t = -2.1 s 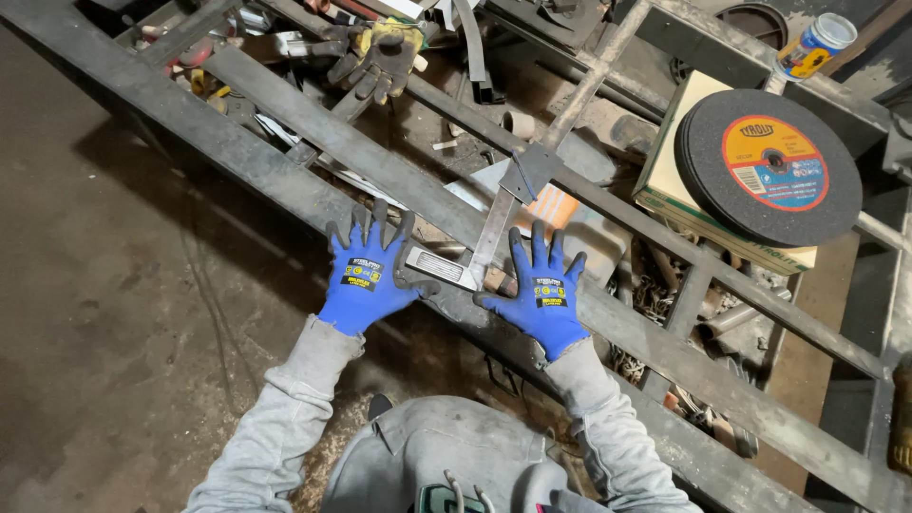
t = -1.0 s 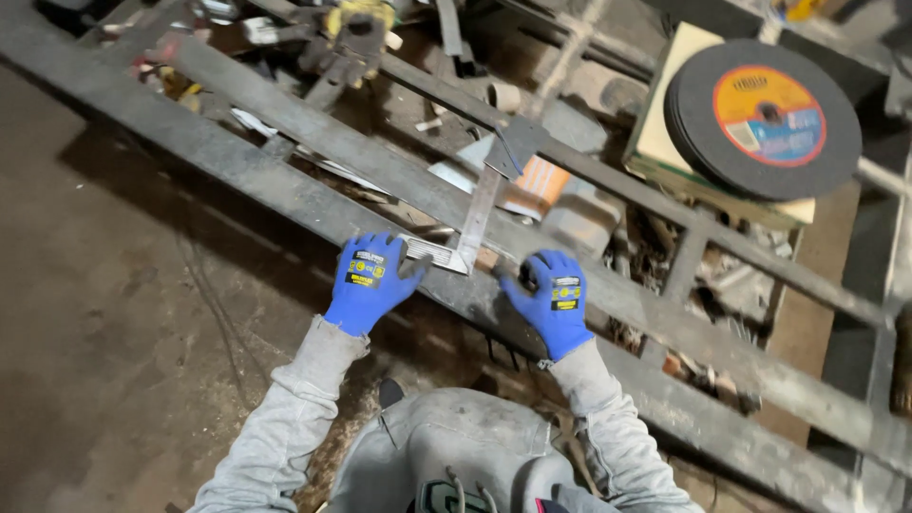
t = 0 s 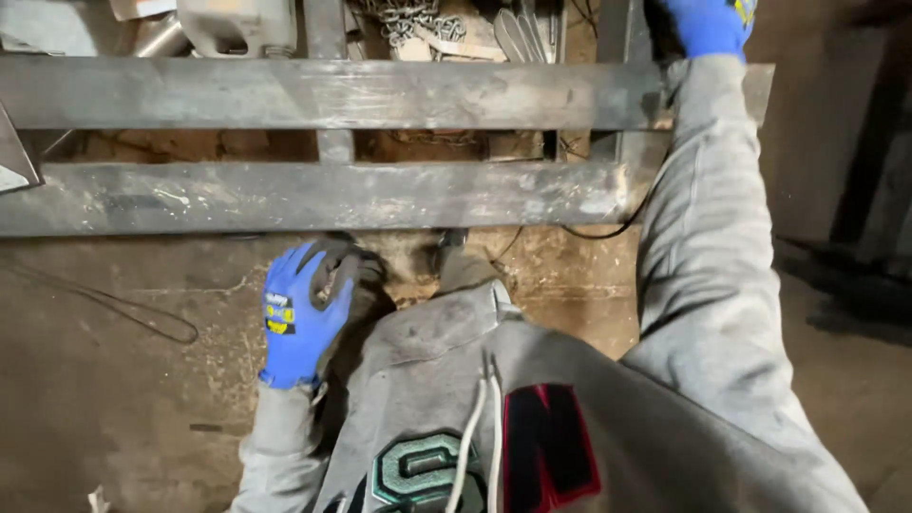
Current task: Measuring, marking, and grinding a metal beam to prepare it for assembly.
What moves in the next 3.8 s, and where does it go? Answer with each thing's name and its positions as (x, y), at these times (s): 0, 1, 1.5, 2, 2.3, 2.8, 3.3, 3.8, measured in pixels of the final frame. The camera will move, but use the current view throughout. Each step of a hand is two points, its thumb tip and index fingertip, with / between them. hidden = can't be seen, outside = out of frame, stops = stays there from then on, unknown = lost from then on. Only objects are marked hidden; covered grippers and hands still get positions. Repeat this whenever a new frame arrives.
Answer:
yellow angle grinder: (665, 110) (801, 212) (833, 196) (845, 150) (827, 148) (797, 141) (769, 128) (763, 106)
long flat steel bar: (385, 94) (385, 94) (395, 149) (428, 156) (439, 153) (443, 144) (447, 147) (450, 147)
left hand: (345, 275)/(331, 249) (687, 247)/(695, 209) (521, 175)/(508, 103) (565, 177)/(560, 117) (572, 168)/(565, 96) (594, 150)/(608, 90) (586, 155)/(600, 85) (588, 154)/(596, 85)
right hand: outside (678, 276)/(722, 233) (767, 252)/(708, 240) (766, 222)/(725, 199) (730, 223)/(746, 203) (708, 226)/(741, 189) (686, 221)/(719, 183) (685, 206)/(714, 165)

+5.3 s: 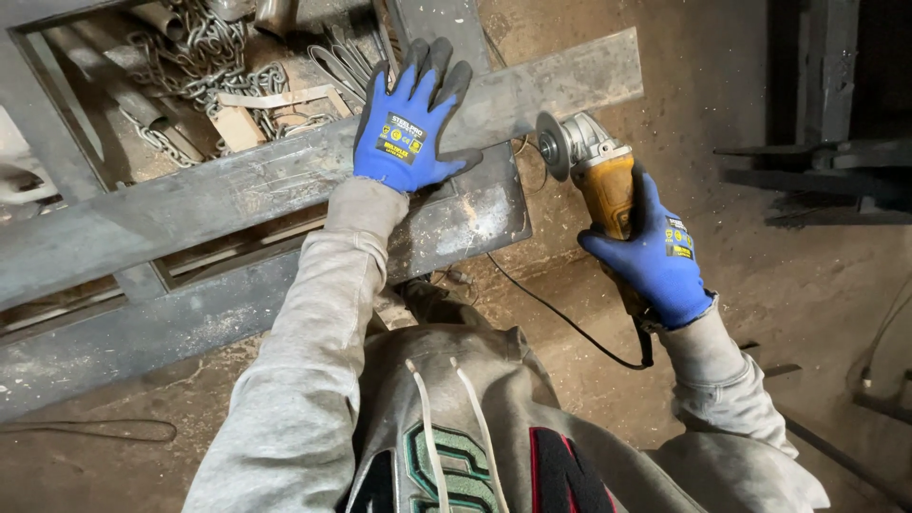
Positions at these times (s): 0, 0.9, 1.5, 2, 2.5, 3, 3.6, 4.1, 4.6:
yellow angle grinder: (610, 192) (608, 196) (608, 196) (610, 188) (620, 178) (618, 169) (618, 160) (616, 149) (617, 142)
left hand: (475, 165)/(464, 64) (472, 168)/(464, 65) (474, 165)/(466, 66) (479, 166)/(461, 87) (478, 168)/(459, 96) (480, 166)/(462, 90) (481, 168)/(463, 93) stops
right hand: (584, 238)/(632, 169) (582, 239)/(626, 171) (583, 241)/(630, 172) (587, 238)/(640, 165) (598, 227)/(653, 152) (594, 220)/(652, 147) (594, 212)/(657, 136) (588, 202)/(641, 135) (590, 194)/(650, 119)

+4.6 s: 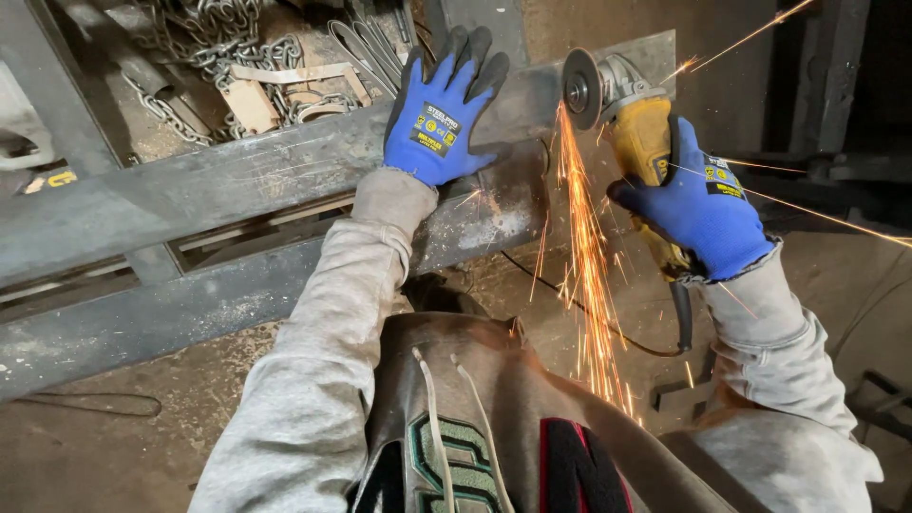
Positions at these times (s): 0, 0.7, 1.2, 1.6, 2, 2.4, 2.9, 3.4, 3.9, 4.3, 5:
yellow angle grinder: (643, 140) (643, 122) (644, 101) (645, 158) (645, 170) (644, 124) (647, 104) (645, 119) (643, 160) (636, 113) (641, 116)
left hand: (500, 161)/(487, 85) (505, 164)/(495, 74) (510, 161)/(502, 68) (501, 158)/(489, 83) (502, 154)/(489, 81) (506, 157)/(491, 78) (508, 155)/(490, 81) (504, 154)/(489, 77) (504, 154)/(491, 73) (509, 153)/(499, 55) (506, 151)/(502, 50)
right hand: (613, 191)/(676, 118) (616, 173)/(680, 104) (618, 158)/(681, 86) (619, 208)/(688, 134) (620, 224)/(680, 150) (617, 179)/(686, 104) (622, 161)/(678, 85) (622, 172)/(682, 108) (622, 214)/(674, 147) (613, 169)/(675, 96) (639, 196)/(623, 160)

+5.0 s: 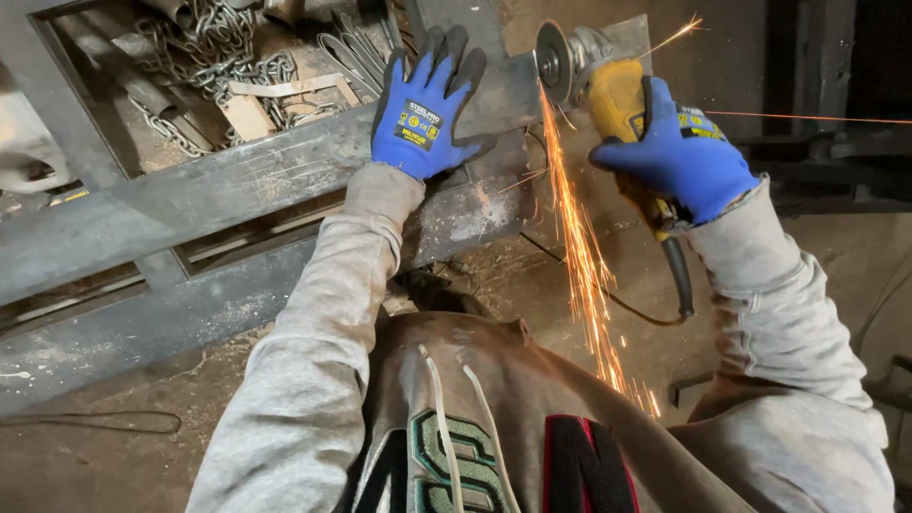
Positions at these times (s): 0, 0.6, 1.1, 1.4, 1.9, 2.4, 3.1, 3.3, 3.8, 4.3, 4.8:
yellow angle grinder: (617, 103) (623, 144) (615, 75) (609, 64) (622, 110) (624, 151) (616, 92) (612, 77) (615, 93) (623, 132) (614, 79)
long flat steel bar: (323, 154) (319, 152) (310, 151) (307, 154) (311, 149) (316, 147) (309, 153) stops
right hand: (623, 182)/(602, 148) (609, 201)/(645, 140) (593, 134)/(658, 57) (590, 124)/(654, 44) (602, 167)/(668, 89) (608, 207)/(658, 131) (598, 149)/(656, 71) (592, 136)/(654, 55) (596, 153)/(658, 69) (605, 187)/(667, 108) (592, 137)/(659, 54)

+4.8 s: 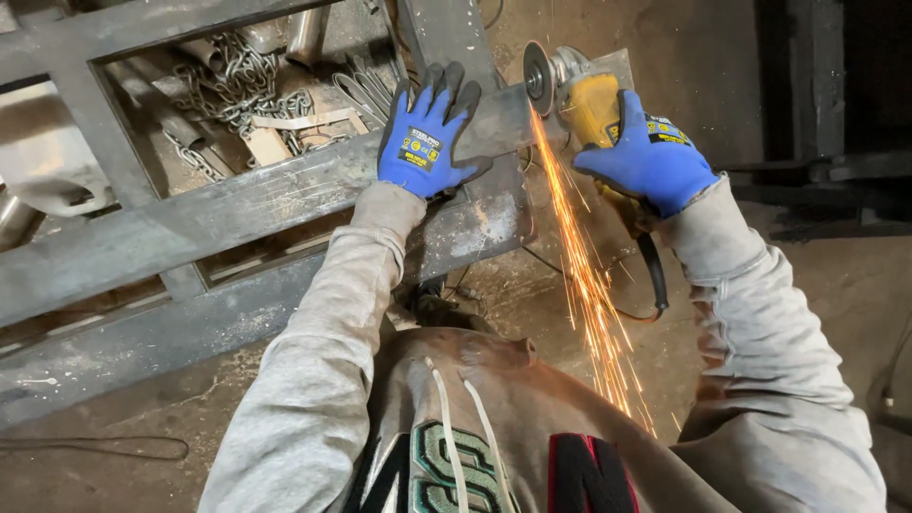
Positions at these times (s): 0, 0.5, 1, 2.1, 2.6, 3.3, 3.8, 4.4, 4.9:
yellow angle grinder: (597, 114) (600, 132) (613, 162) (633, 174) (629, 180) (631, 175) (630, 163) (629, 152) (630, 143)
long flat steel bar: (316, 182) (316, 180) (325, 175) (338, 182) (341, 182) (339, 182) stops
left hand: (487, 168)/(474, 85) (486, 168)/(474, 86) (484, 161)/(467, 74) (442, 192)/(421, 113) (440, 192)/(416, 120) (441, 192)/(420, 120) (442, 194)/(421, 122) stops
right hand: (579, 164)/(637, 92) (586, 185)/(643, 112) (597, 209)/(646, 148) (618, 222)/(662, 149) (614, 225)/(659, 155) (619, 220)/(662, 153) (613, 212)/(663, 146) (614, 201)/(666, 132) (616, 194)/(668, 121)

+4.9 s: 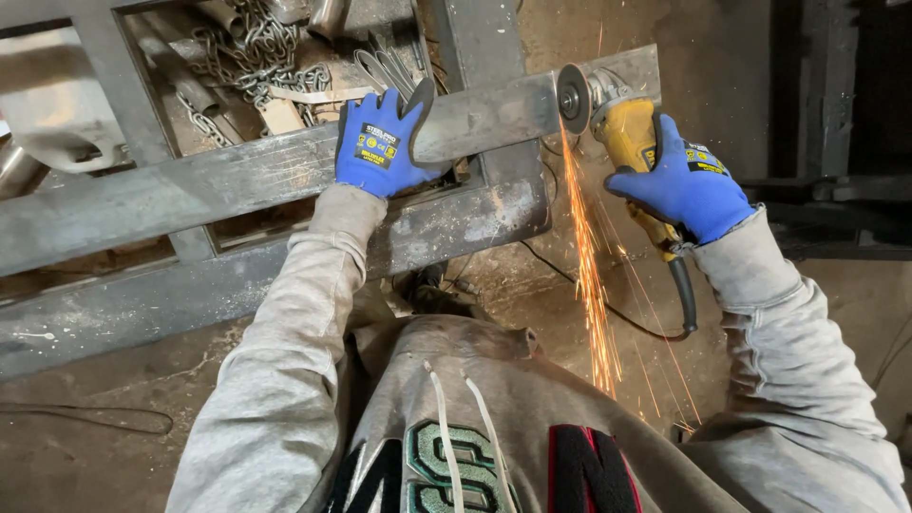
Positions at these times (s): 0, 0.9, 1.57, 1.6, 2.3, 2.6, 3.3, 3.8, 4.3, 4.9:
yellow angle grinder: (630, 137) (629, 100) (626, 118) (626, 121) (628, 154) (626, 123) (625, 114) (626, 151) (626, 133) (620, 113)
right hand: (612, 187)/(670, 118) (606, 153)/(667, 79) (608, 168)/(665, 97) (608, 170)/(664, 99) (612, 203)/(670, 136) (608, 175)/(666, 102) (609, 164)/(667, 94) (609, 200)/(665, 136) (609, 182)/(666, 111) (605, 164)/(660, 92)

